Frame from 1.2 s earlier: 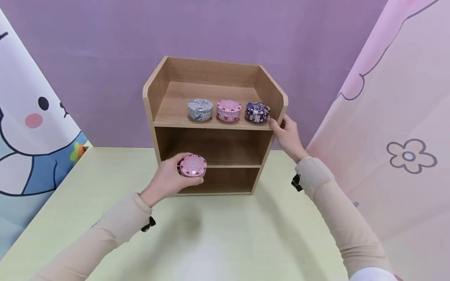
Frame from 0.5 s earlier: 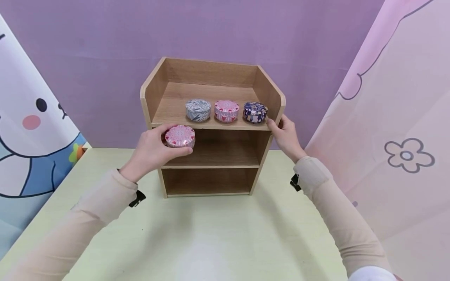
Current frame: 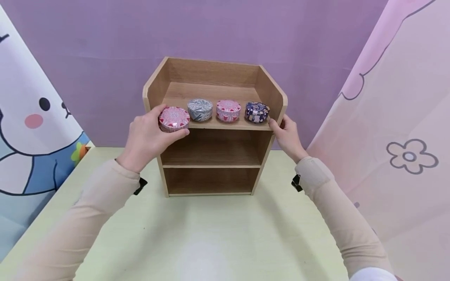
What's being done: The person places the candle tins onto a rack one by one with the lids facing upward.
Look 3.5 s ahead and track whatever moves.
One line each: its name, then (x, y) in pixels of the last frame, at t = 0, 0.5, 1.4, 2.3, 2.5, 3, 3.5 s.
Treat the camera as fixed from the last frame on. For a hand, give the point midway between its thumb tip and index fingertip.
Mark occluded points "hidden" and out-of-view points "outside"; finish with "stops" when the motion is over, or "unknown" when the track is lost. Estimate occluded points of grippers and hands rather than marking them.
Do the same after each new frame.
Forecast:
pink patterned candle tin: (174, 119) (174, 112) stops
left hand: (176, 119) (173, 110) (172, 107) (166, 111) stops

